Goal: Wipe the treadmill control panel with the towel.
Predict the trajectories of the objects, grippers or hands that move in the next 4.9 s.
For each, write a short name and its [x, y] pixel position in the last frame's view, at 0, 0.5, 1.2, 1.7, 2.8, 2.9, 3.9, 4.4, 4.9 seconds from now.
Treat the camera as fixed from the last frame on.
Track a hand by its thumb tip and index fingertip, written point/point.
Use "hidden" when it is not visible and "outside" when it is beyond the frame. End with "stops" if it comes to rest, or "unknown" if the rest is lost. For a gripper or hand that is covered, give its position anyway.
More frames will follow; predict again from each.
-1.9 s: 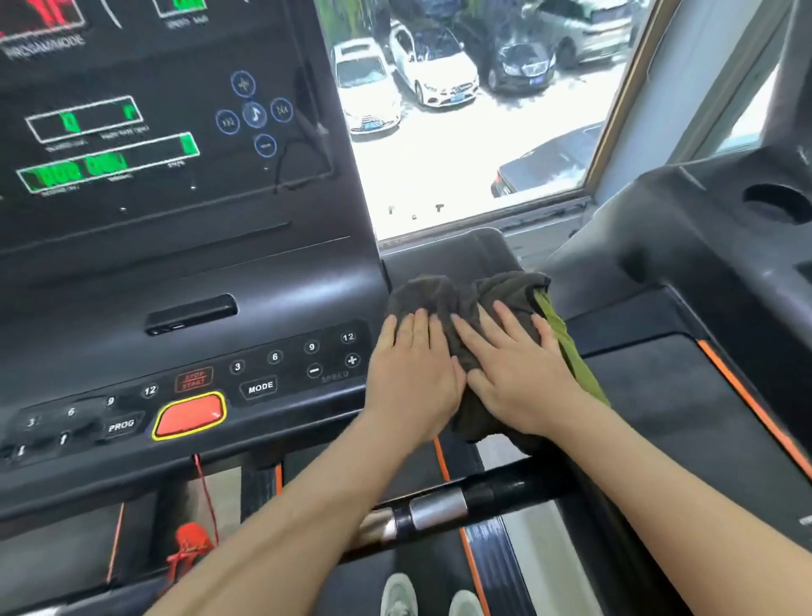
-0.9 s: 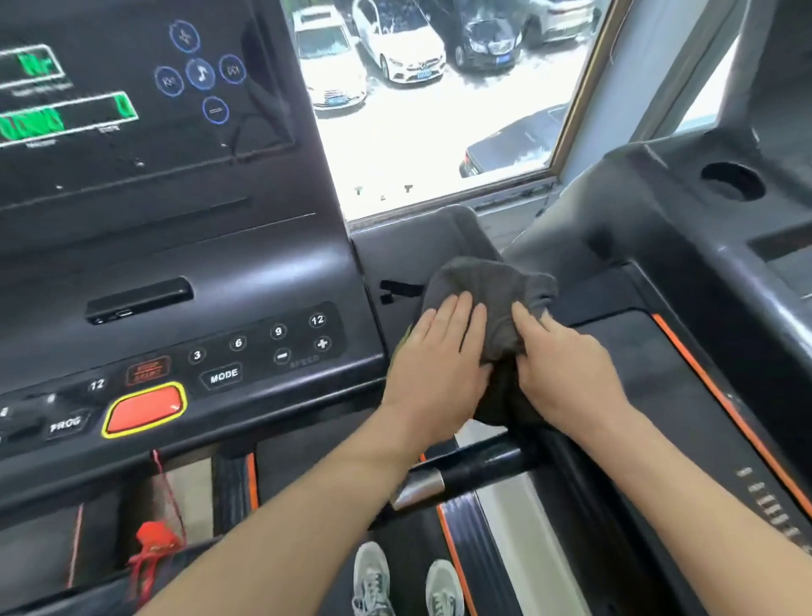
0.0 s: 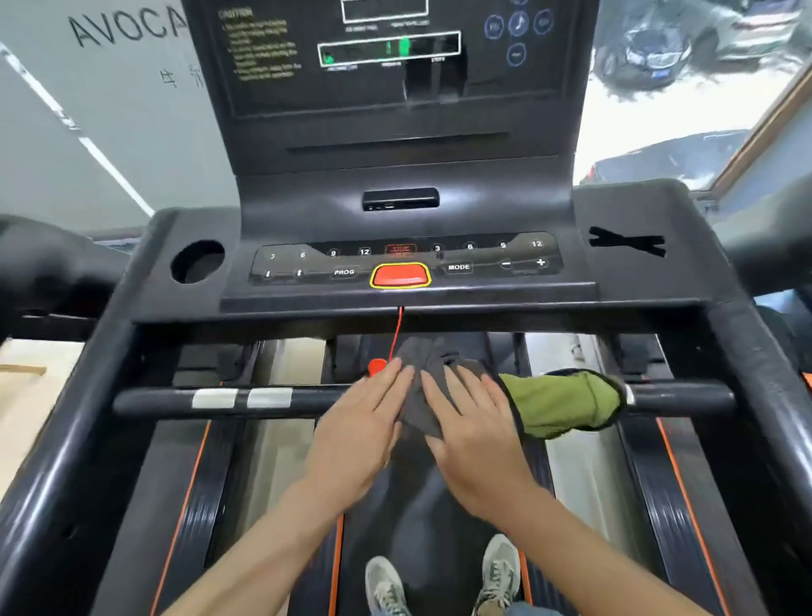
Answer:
gray and green towel: [488, 394] [316, 399] [266, 402] [254, 401] [191, 412] [192, 408] [151, 288] [208, 289] [202, 282]
left hand: [393, 421]/[407, 374] [220, 405]/[231, 359] [337, 446]/[328, 376] [251, 429]/[246, 396] [168, 407]/[192, 380] [172, 403]/[187, 380] [130, 298]/[140, 282] [197, 225]/[194, 192] [204, 260]/[218, 228]
right hand: [430, 432]/[432, 383] [281, 420]/[309, 372] [350, 418]/[355, 364] [336, 415]/[346, 393] [188, 415]/[191, 374] [176, 407]/[178, 377] [163, 301]/[163, 270] [203, 225]/[203, 182] [205, 246]/[215, 230]

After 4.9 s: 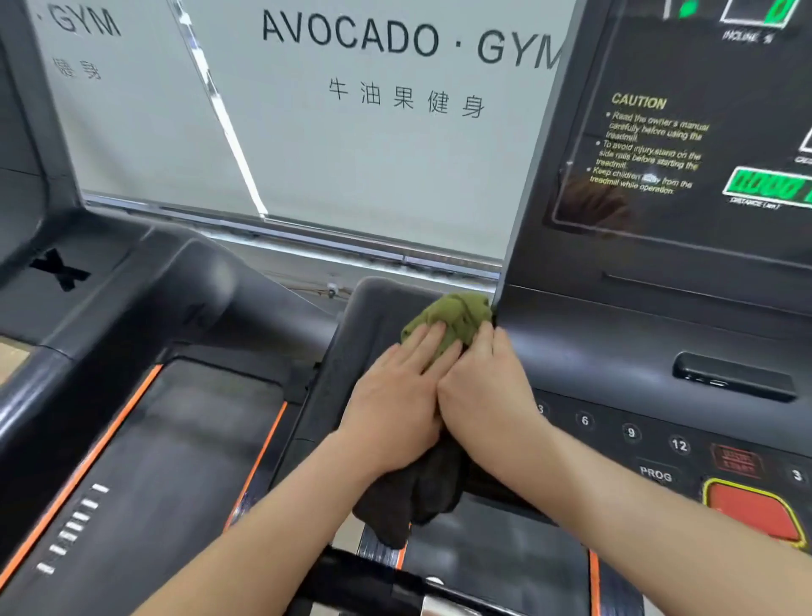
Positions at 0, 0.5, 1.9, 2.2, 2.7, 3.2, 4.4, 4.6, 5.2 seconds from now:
gray and green towel: [431, 413] [423, 407] [411, 428] [425, 445] [395, 424] [399, 444] [386, 401] stops
left hand: [448, 389]/[456, 338] [432, 325]/[435, 275] [390, 426]/[384, 383] [417, 406]/[415, 394] [362, 402]/[367, 383] [368, 437]/[371, 419] [370, 324]/[341, 292] [362, 370]/[318, 364] [384, 377]/[334, 317]
right hand: [451, 371]/[451, 339] [453, 319]/[459, 290] [411, 382]/[410, 374] [432, 382]/[431, 383] [414, 414]/[417, 390] [430, 441]/[427, 441] [349, 280]/[352, 290] [330, 313]/[339, 314] [328, 323]/[334, 287]

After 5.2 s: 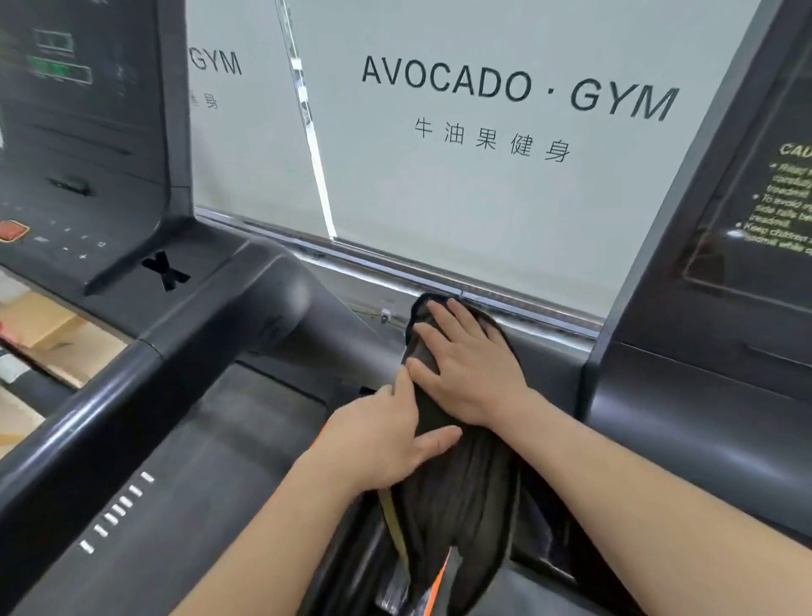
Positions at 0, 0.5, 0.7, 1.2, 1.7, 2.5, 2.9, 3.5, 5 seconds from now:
gray and green towel: [457, 451] [466, 456] [440, 474] outside outside outside outside outside outside
left hand: [463, 425]/[412, 351] [466, 378]/[412, 340] [437, 481]/[371, 434] outside outside outside/[287, 556] outside outside/[271, 611] outside
right hand: [406, 357]/[413, 319] [423, 323]/[446, 314] [374, 397]/[379, 381] outside/[368, 594] outside outside outside outside/[296, 587] outside

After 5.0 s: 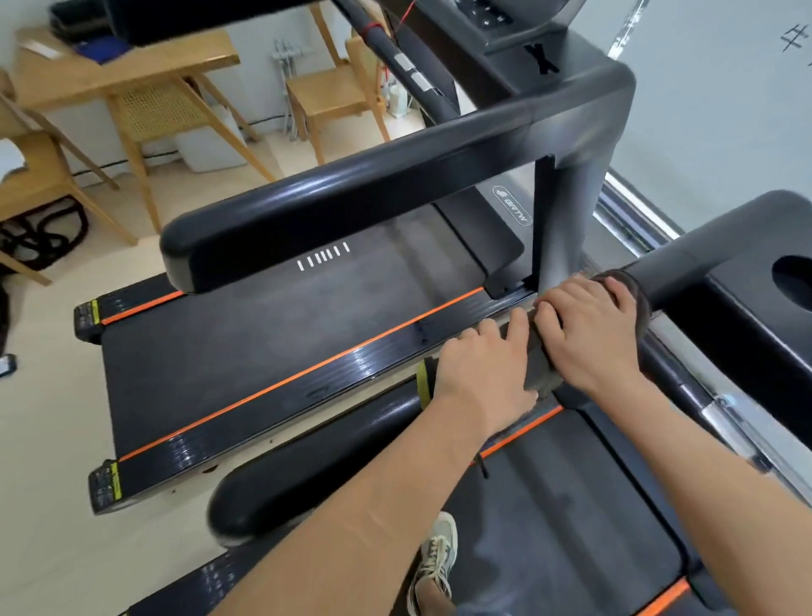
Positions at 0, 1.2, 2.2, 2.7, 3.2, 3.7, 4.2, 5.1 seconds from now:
gray and green towel: [535, 349] [292, 490] [315, 471] [464, 386] [666, 336] [703, 396] [746, 397] [776, 294]
left hand: [535, 378]/[515, 294] [268, 471]/[284, 438] [250, 572]/[267, 468] [445, 441]/[425, 352] [618, 379]/[666, 301] [714, 482]/[743, 470] [716, 361]/[725, 365] outside
right hand: [548, 304]/[542, 320] [304, 454]/[322, 413] [351, 431]/[346, 447] [512, 332]/[513, 367] [746, 323]/[701, 335] [778, 404]/[764, 392] outside outside

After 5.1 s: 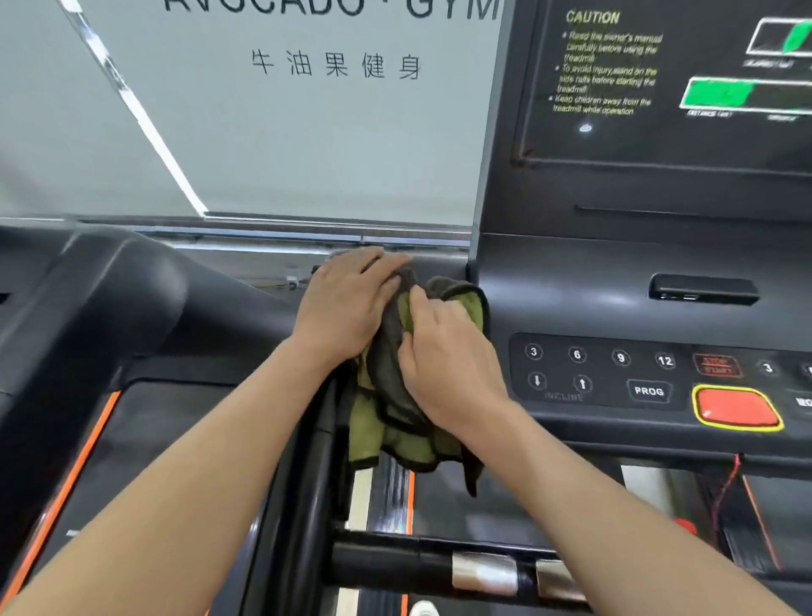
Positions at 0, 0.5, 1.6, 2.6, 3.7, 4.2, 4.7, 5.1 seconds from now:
gray and green towel: [403, 368] [387, 302] [389, 305] outside outside outside outside hidden
left hand: [395, 277]/[405, 257] [323, 241]/[322, 245] [408, 320]/[414, 297] outside outside outside outside unknown
right hand: [411, 339]/[417, 293] [346, 256]/[348, 220] [423, 342]/[435, 298] outside outside outside outside unknown

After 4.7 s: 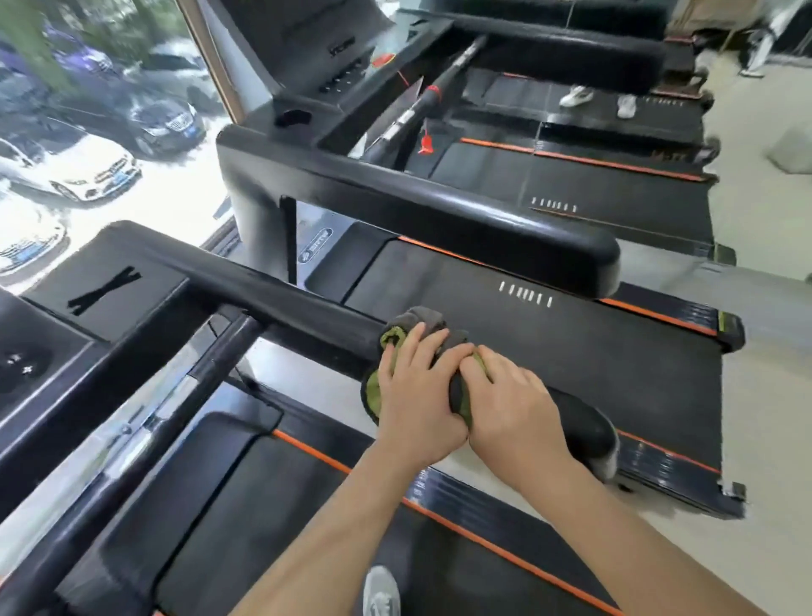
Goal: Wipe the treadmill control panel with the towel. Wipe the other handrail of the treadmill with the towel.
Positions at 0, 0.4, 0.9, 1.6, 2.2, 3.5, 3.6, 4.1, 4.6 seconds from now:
gray and green towel: [421, 362] [676, 525] [756, 448] outside [700, 174] [562, 213] [550, 213] [415, 190] [370, 181]
left hand: [456, 407]/[469, 346] [706, 569]/[746, 538] [708, 367]/[744, 378] outside [617, 128]/[639, 131] [546, 211]/[513, 236] [530, 214]/[506, 231] [421, 185]/[389, 195] [382, 163]/[348, 185]
right hand: [473, 402]/[466, 372] [702, 543]/[695, 516] [796, 462]/[748, 422] outside [712, 155]/[696, 156] [506, 186]/[486, 195] [528, 207]/[512, 222] [399, 176]/[377, 192] [339, 164]/[340, 183]

